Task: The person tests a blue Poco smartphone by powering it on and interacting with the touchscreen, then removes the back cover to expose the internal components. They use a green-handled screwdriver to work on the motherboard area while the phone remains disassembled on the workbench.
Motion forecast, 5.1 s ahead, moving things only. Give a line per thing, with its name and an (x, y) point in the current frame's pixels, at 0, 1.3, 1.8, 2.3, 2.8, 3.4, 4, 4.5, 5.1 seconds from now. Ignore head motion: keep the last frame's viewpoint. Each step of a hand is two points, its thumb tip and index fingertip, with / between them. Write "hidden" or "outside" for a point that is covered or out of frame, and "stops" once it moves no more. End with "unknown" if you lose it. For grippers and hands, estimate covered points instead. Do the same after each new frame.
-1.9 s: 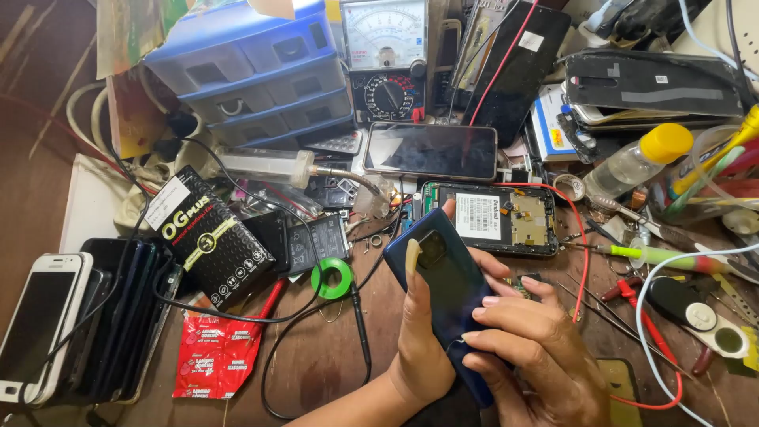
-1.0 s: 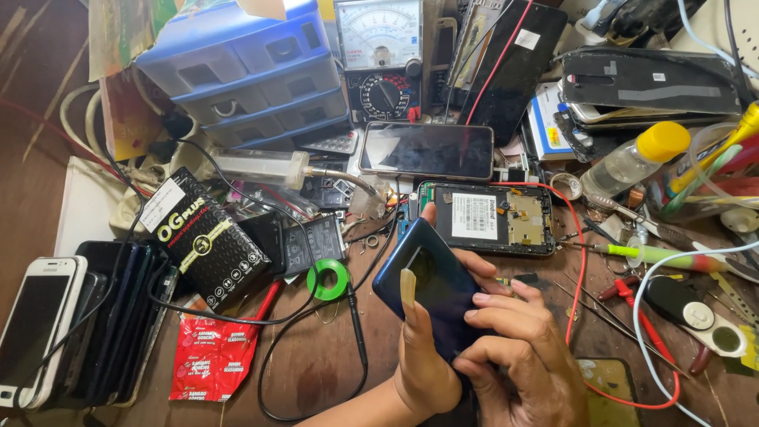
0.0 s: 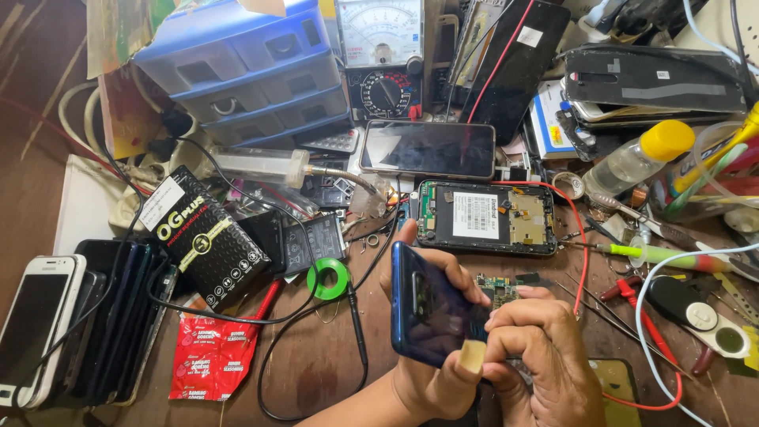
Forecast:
blue Poco smartphone: (436, 308) (439, 293) (435, 295) (442, 284) (453, 264) (437, 253) (390, 227) (412, 235) (435, 235)
small metal SIM ejector pin: hidden (479, 343) (478, 337) (476, 331) (500, 301) (536, 312) (473, 290) hidden hidden
left hand: (461, 355)/(412, 228) (457, 320)/(407, 223) (483, 348)/(398, 241) (437, 273)/(420, 226) (478, 252)/(425, 222) (450, 242)/(393, 214) (354, 219)/(332, 204) (354, 214)/(365, 208) (371, 220)/(380, 219)
right hand: (494, 365)/(485, 357) (486, 346)/(513, 340) (521, 412)/(537, 403) (499, 334)/(527, 336) (521, 326)/(563, 336) (554, 327)/(616, 291) (487, 295)/(484, 286) (515, 307)/(460, 318) (472, 384)/(451, 338)

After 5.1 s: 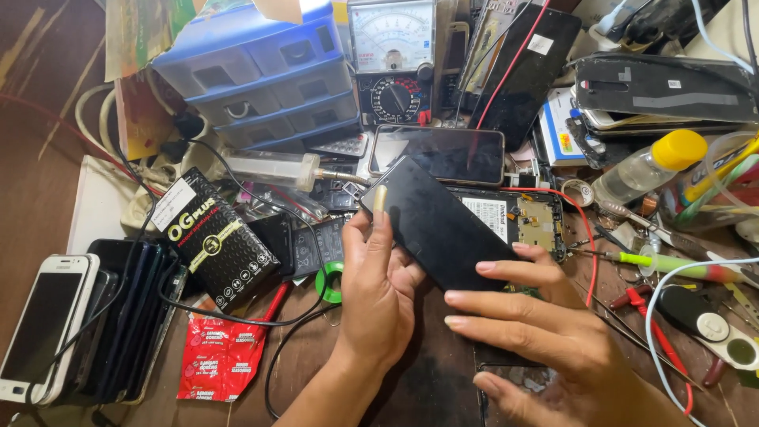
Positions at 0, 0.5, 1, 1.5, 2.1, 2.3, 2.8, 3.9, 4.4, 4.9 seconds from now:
blue Poco smartphone: (441, 232) (447, 257) (455, 269) (455, 276) (468, 265) (464, 262) (453, 253) (467, 272) (464, 268) (442, 253)
left hand: (378, 217)/(386, 217) (420, 232)/(409, 206) (437, 242)/(424, 227) (445, 247)/(427, 230) (405, 240)/(434, 241) (394, 243)/(388, 209) (374, 224)/(418, 171) (379, 234)/(445, 193) (374, 234)/(441, 189) (340, 232)/(404, 184)
right hand: (477, 379)/(455, 333) (493, 284)/(506, 246) (498, 293)/(507, 266) (500, 301)/(510, 265) (516, 281)/(525, 256) (522, 278)/(522, 255) (512, 297)/(509, 260) (518, 276)/(506, 259) (534, 270)/(530, 260) (521, 295)/(515, 284)

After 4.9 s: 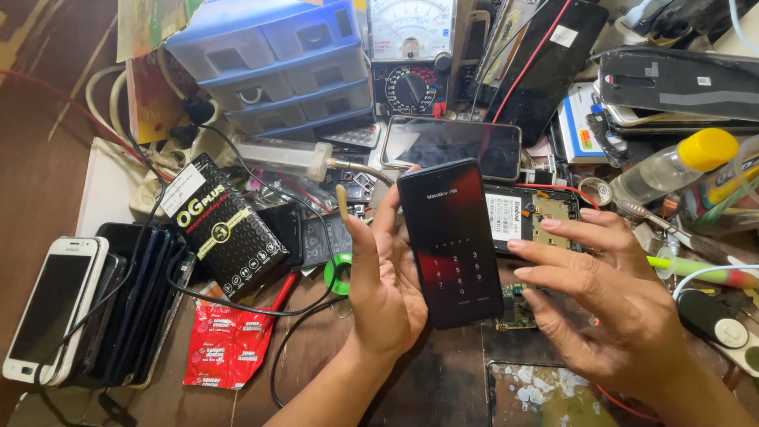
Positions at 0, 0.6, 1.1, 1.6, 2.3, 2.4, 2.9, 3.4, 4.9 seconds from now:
blue Poco smartphone: (451, 244) (445, 240) (446, 241) (450, 243) (460, 251) (459, 251) (459, 251) (462, 251) (468, 256)
left hand: (348, 219)/(413, 174) (340, 220)/(398, 175) (343, 221)/(410, 168) (347, 223)/(416, 171) (366, 225)/(431, 181) (367, 226)/(433, 181) (365, 223)/(432, 181) (371, 229)/(433, 182) (370, 228)/(442, 189)
right hand: (530, 290)/(525, 278) (507, 349)/(498, 327) (501, 354)/(492, 333) (514, 327)/(509, 314) (520, 277)/(525, 261) (522, 277)/(524, 260) (524, 291)/(518, 278) (523, 296)/(520, 279) (518, 314)/(513, 310)

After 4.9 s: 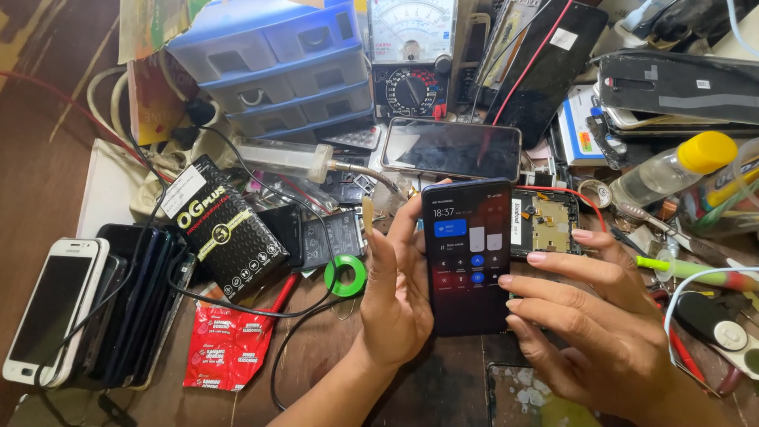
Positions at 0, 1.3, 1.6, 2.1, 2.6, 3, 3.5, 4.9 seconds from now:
blue Poco smartphone: (467, 257) (456, 249) (455, 248) (461, 254) (449, 245) (459, 251) (461, 254) (452, 238)
left hand: (370, 230)/(442, 191) (352, 235)/(428, 185) (351, 229)/(426, 186) (359, 230)/(434, 187) (340, 223)/(417, 179) (353, 229)/(433, 186) (361, 231)/(436, 188) (388, 226)/(428, 191)
right hand: (517, 315)/(512, 312) (514, 340)/(502, 316) (494, 349)/(500, 336) (524, 302)/(521, 293) (507, 336)/(498, 321) (494, 332)/(493, 324) (520, 308)/(517, 303) (519, 314)/(500, 268)

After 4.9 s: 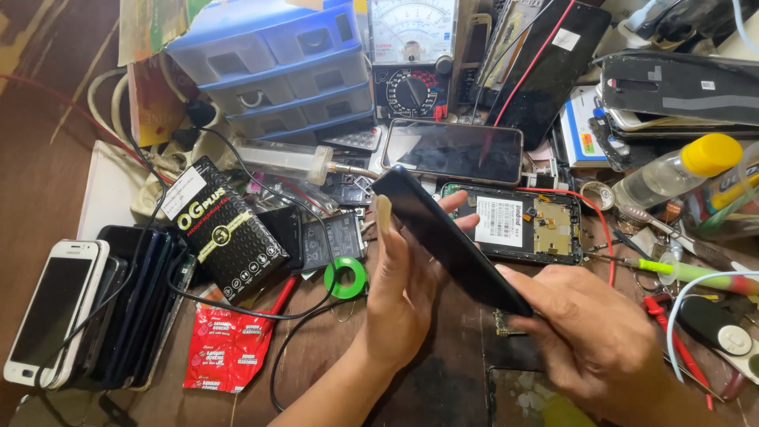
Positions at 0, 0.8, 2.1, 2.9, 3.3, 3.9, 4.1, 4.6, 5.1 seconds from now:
blue Poco smartphone: (453, 241) (441, 265) (448, 277) (448, 276) (447, 273) (442, 253) (441, 252) (450, 257) (444, 258)
left hand: (389, 229)/(430, 193) (513, 283)/(426, 209) (513, 306)/(448, 233) (443, 257)/(457, 234) (498, 278)/(455, 237) (478, 252)/(427, 214) (488, 265)/(431, 216) (496, 275)/(437, 220) (495, 277)/(435, 226)
right hand: (521, 318)/(502, 272) (566, 319)/(605, 265) (500, 316)/(461, 277) (499, 321)/(469, 276) (489, 328)/(465, 267) (533, 308)/(515, 266) (523, 308)/(508, 272) (527, 311)/(505, 284) (522, 301)/(502, 275)

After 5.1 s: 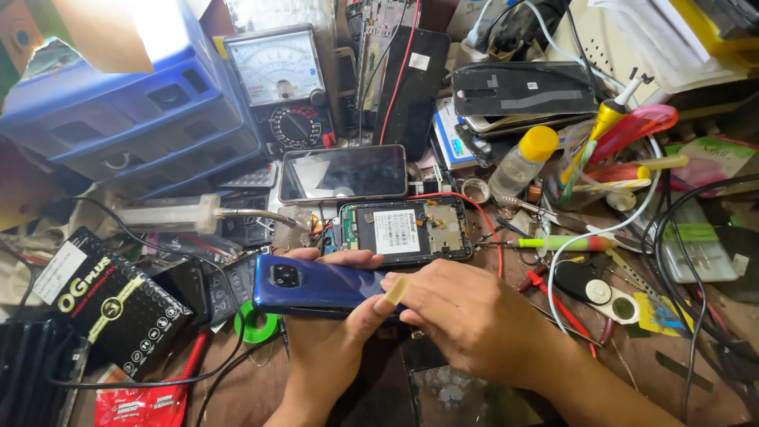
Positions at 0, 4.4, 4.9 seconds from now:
left hand: (385, 296)/(323, 259) (366, 267)/(329, 241) (364, 265)/(325, 242)

